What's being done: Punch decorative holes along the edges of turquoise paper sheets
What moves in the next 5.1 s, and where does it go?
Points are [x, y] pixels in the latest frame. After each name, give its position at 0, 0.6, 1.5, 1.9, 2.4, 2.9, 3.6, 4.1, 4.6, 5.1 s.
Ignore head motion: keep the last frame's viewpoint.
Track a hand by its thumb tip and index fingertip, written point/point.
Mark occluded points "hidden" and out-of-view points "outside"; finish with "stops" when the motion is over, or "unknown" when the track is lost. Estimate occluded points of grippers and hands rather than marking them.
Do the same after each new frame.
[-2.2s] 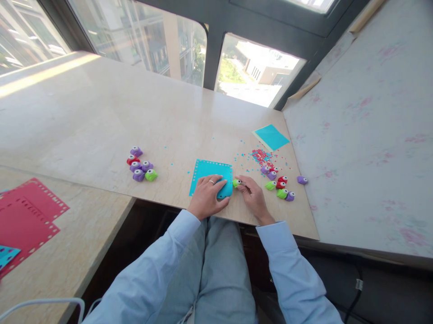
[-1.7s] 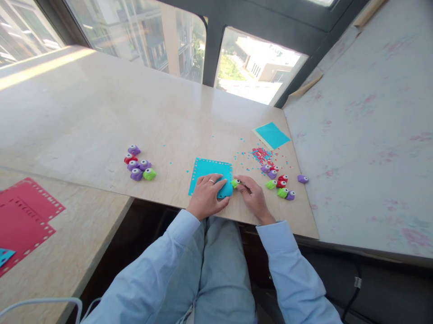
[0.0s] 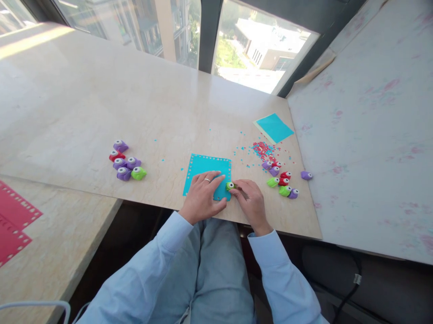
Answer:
green craft punch: [230, 186] [230, 187] [230, 187] [229, 187] [231, 187] [233, 187] [231, 187] [230, 187] [251, 184] [249, 193]
right hand: [232, 189]/[230, 182] [232, 191]/[229, 183] [234, 183]/[238, 181] [229, 188]/[238, 184] [233, 186]/[239, 186] [236, 186]/[239, 187] [234, 186]/[238, 187] [230, 188]/[228, 178] [248, 189]/[248, 181] [250, 196]/[248, 188]

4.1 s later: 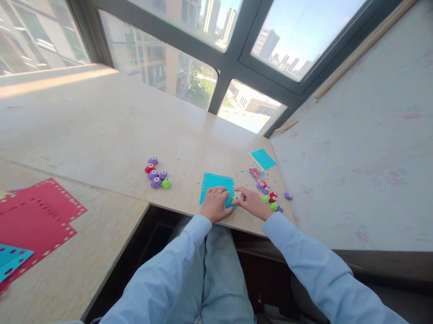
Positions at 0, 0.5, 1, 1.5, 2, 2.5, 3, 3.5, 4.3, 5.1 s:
green craft punch: [235, 200] [251, 197] [251, 204] [247, 220] [214, 191] [196, 192] [198, 194] [198, 194] [197, 193] [201, 192]
left hand: [232, 207]/[231, 195] [231, 207]/[231, 195] [231, 207]/[231, 196] [252, 211]/[247, 212] [219, 195]/[211, 185] [197, 195]/[194, 188] [207, 210]/[209, 206] [222, 216]/[227, 208] [199, 196]/[198, 188] [203, 195]/[203, 189]
right hand: [235, 200]/[233, 193] [250, 200]/[249, 196] [253, 205]/[249, 201] [248, 222]/[245, 213] [248, 220]/[244, 216] [247, 220]/[242, 218] [246, 216]/[243, 211] [244, 207]/[241, 202] [236, 203]/[239, 205] [235, 199]/[236, 202]

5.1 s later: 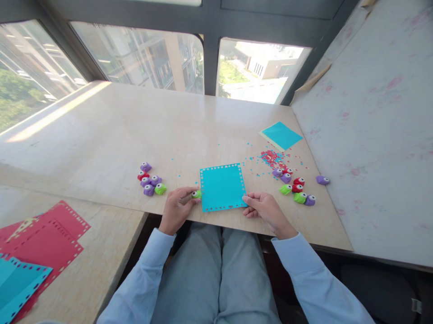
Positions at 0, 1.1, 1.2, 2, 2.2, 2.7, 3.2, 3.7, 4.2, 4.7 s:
left hand: [200, 198]/[199, 190] [201, 198]/[201, 190] [201, 198]/[201, 190] [195, 199]/[196, 192] [197, 199]/[197, 193] [196, 198]/[196, 192] [196, 198]/[196, 191] [196, 197]/[197, 191] [194, 199]/[192, 189] [200, 191]/[186, 204]

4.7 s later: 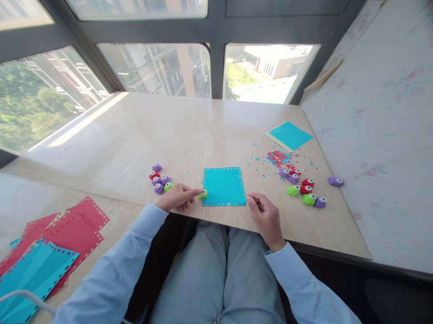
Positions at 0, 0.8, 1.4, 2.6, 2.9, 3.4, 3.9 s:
green craft punch: [203, 194] [205, 193] [205, 192] [205, 194] [204, 195] [193, 190] hidden
left hand: [206, 190]/[192, 203] [208, 193]/[192, 192] [209, 197]/[198, 187] [209, 197]/[197, 185] [210, 196]/[193, 189] [196, 193]/[197, 189] [177, 195]/[178, 185]
right hand: [249, 199]/[247, 197] [250, 200]/[246, 201] [250, 198]/[246, 199] [247, 201]/[242, 193] [246, 203]/[237, 195] [247, 202]/[240, 197] [248, 202]/[241, 197]

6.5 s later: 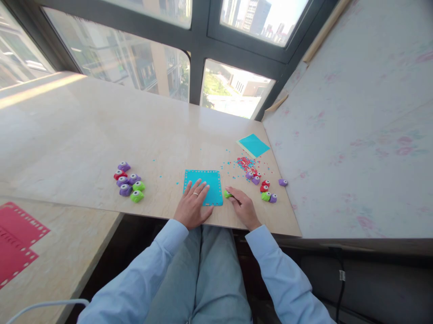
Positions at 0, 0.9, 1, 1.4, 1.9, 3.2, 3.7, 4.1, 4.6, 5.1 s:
right hand: [231, 197]/[224, 189] [230, 198]/[223, 190] [230, 198]/[223, 191] [227, 197]/[221, 189] [226, 200]/[222, 193] [229, 198]/[226, 189] [228, 198]/[226, 192] [224, 199]/[222, 193] [225, 194]/[228, 192] [222, 196]/[231, 199]

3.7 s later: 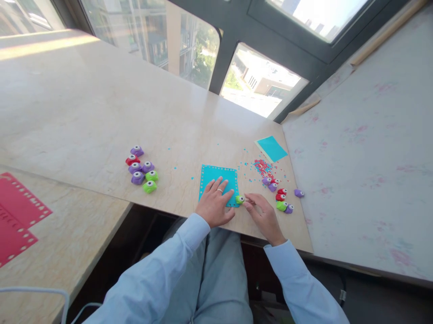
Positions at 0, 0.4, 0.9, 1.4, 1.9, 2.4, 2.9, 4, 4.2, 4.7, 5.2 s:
turquoise paper sheet with punched edges: [219, 185] [219, 185] [219, 185] [219, 185] [219, 185] [219, 185] [219, 185] [219, 185] [221, 188] [212, 179] [213, 181]
green craft punch: [240, 199] [240, 199] [239, 199] [238, 199] [240, 199] [239, 198] [239, 199] [255, 204] [257, 206] [247, 196] hidden
left hand: [232, 210]/[234, 193] [232, 209]/[234, 192] [233, 209]/[234, 193] [233, 209]/[233, 193] [233, 208]/[234, 194] [232, 207]/[234, 192] [233, 207]/[233, 194] [235, 210]/[237, 195] [227, 207]/[232, 204] [208, 198]/[209, 190] [214, 198]/[209, 188]
right hand: [246, 203]/[243, 196] [241, 203]/[238, 196] [243, 198]/[245, 196] [238, 199]/[248, 204] [241, 199]/[248, 204] [240, 200]/[246, 204] [238, 198]/[247, 204] [255, 208]/[253, 200] [257, 208]/[254, 204] [254, 191]/[254, 195] unknown

